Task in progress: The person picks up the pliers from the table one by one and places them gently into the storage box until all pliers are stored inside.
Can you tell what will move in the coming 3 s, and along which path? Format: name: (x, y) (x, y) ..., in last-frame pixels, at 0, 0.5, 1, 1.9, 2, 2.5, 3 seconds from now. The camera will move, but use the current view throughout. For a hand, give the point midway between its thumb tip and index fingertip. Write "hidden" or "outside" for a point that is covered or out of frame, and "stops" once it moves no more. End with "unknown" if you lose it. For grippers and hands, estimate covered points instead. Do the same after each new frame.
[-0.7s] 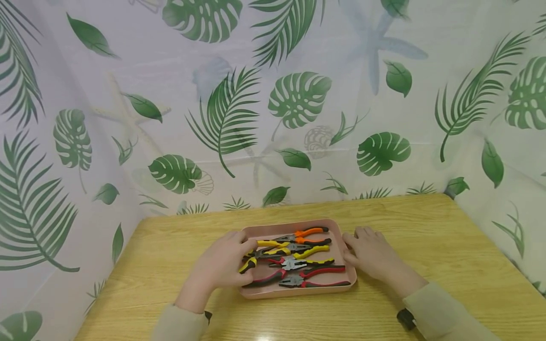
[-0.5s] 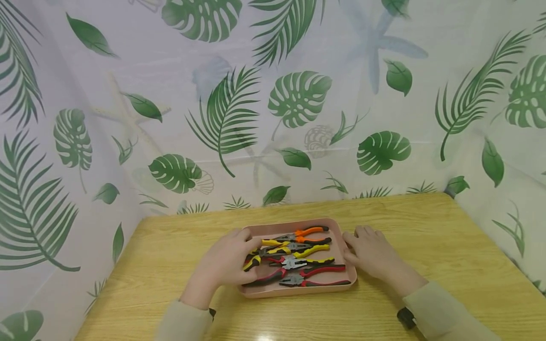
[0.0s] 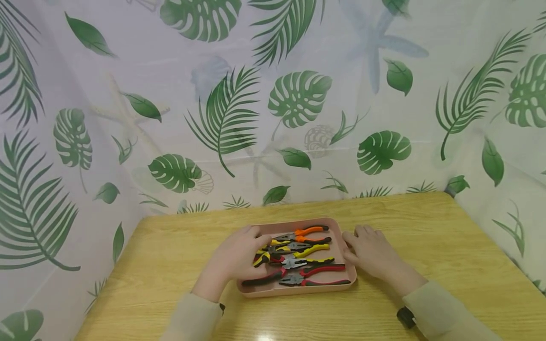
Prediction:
yellow and black pliers: (268, 256) (282, 253) (291, 254) (298, 254) stops
left hand: (279, 248) (288, 246) (296, 247) (302, 250) (301, 250) (295, 250) (285, 250)

